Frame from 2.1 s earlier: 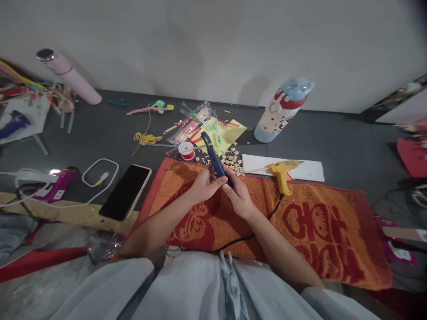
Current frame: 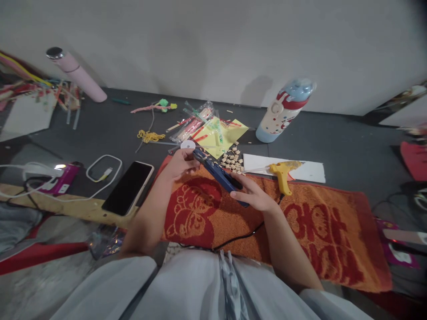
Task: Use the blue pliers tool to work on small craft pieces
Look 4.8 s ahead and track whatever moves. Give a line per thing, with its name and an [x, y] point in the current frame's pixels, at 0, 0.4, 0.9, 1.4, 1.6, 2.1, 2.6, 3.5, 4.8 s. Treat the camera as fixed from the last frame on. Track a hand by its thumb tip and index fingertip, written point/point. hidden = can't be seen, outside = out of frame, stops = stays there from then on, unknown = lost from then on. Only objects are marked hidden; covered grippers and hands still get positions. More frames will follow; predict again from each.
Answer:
blue pliers tool: [220, 173] [220, 168] [220, 171] [220, 166] [220, 167] [220, 167] [220, 167] [218, 167] [224, 158]
thin wooden stick: [197, 157] [198, 156] [195, 159] [196, 156] [196, 156] [196, 156] [196, 156] [195, 158] [206, 143]
left hand: [204, 163]/[201, 161] [203, 156]/[202, 165] [209, 158]/[204, 164] [205, 156]/[207, 159] [205, 156]/[206, 159] [204, 156]/[206, 159] [205, 156]/[205, 159] [206, 156]/[203, 165] [223, 170]/[217, 168]
right hand: [229, 193]/[224, 174] [226, 187]/[228, 168] [230, 191]/[225, 171] [230, 186]/[226, 170] [230, 186]/[226, 170] [230, 186]/[225, 170] [231, 186]/[225, 171] [229, 185]/[223, 170] [229, 178]/[224, 165]

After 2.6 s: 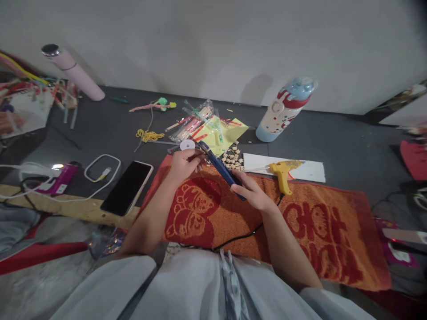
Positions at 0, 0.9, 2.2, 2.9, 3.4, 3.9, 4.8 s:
blue pliers tool: [220, 166] [218, 167] [223, 158] [220, 156] [222, 156] [221, 161] [219, 169]
thin wooden stick: [195, 156] [194, 157] [205, 142] [205, 141] [206, 140] [197, 148] [195, 153]
left hand: [204, 156]/[205, 158] [206, 155]/[203, 164] [223, 169]/[217, 168] [229, 174]/[227, 167] [228, 171]/[226, 166] [206, 154]/[203, 145] [207, 156]/[204, 157]
right hand: [231, 186]/[225, 170] [229, 185]/[223, 170] [228, 178]/[224, 165] [225, 180]/[220, 163] [227, 176]/[219, 166] unknown

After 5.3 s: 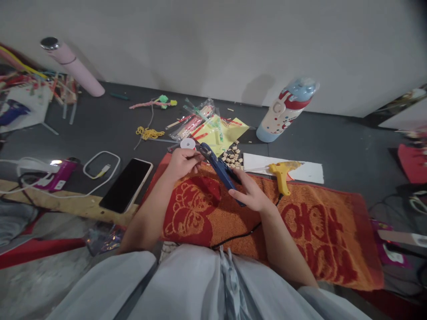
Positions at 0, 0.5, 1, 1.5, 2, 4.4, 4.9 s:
blue pliers tool: [220, 169] [220, 172] [220, 166] [220, 166] [220, 166] [224, 157] [219, 157]
thin wooden stick: [195, 156] [193, 158] [196, 154] [196, 154] [196, 155] [207, 142] [203, 145]
left hand: [208, 157]/[201, 165] [206, 158]/[204, 165] [205, 153]/[205, 158] [203, 153]/[205, 157] [207, 154]/[207, 160] [227, 169]/[224, 167] [232, 173]/[227, 166]
right hand: [227, 191]/[226, 169] [232, 194]/[226, 170] [230, 187]/[227, 169] [230, 185]/[225, 169] [230, 187]/[226, 169] [229, 178]/[224, 164] [225, 181]/[219, 164]

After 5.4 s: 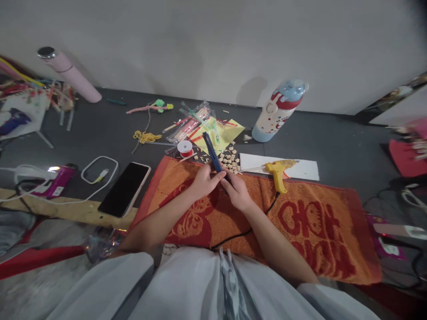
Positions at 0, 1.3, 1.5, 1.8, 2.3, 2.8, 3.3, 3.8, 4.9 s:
blue pliers tool: [214, 158] [226, 151] [227, 152] [228, 152] [235, 153] [242, 155] [235, 157] [237, 157] [230, 157]
left hand: [227, 172]/[223, 167] [302, 221]/[300, 221] [309, 220]/[305, 218] [308, 215]/[304, 218] [264, 196]/[263, 196] [215, 158]/[216, 151] [188, 156]/[185, 161] [199, 141]/[201, 149] [191, 149]/[198, 163]
right hand: [221, 179]/[216, 167] [227, 161]/[223, 169] [227, 159]/[226, 173] [229, 158]/[225, 175] unknown

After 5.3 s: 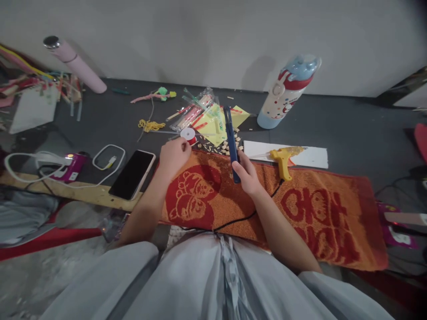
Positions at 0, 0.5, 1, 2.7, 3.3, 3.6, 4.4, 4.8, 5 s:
blue pliers tool: [232, 144] [230, 147] [226, 150] hidden [216, 153] [216, 153] [215, 153] [217, 152] [218, 149]
thin wooden stick: hidden hidden [191, 129] [192, 137] [192, 141] [192, 142] [195, 141] [195, 138] [200, 137]
left hand: [188, 145]/[189, 149] [188, 149]/[188, 152] [197, 127]/[195, 129] [199, 137]/[200, 135] [199, 138]/[201, 141] [200, 140]/[201, 147] [201, 140]/[203, 143] [188, 130]/[197, 135] [194, 136]/[197, 138]

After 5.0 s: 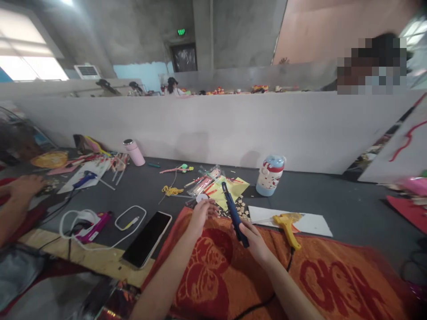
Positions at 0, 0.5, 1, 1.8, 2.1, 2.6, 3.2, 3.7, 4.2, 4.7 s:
thin wooden stick: [217, 201] hidden hidden [219, 195] [212, 198] [212, 201] [217, 197] [224, 192] [224, 194] [220, 196]
left hand: [213, 200]/[215, 202] [238, 213]/[236, 215] [238, 216]/[235, 217] [231, 211]/[230, 206] [213, 200]/[212, 196] [210, 204]/[213, 207] [217, 203]/[214, 204] [238, 220]/[237, 215] stops
right hand: [239, 224]/[232, 222] [235, 219]/[229, 214] [235, 224]/[228, 214] [236, 226]/[232, 215] [234, 230]/[233, 217] [233, 233]/[231, 217] [236, 227]/[233, 217] [239, 224]/[232, 215] [236, 225]/[229, 214] [236, 226]/[229, 216]

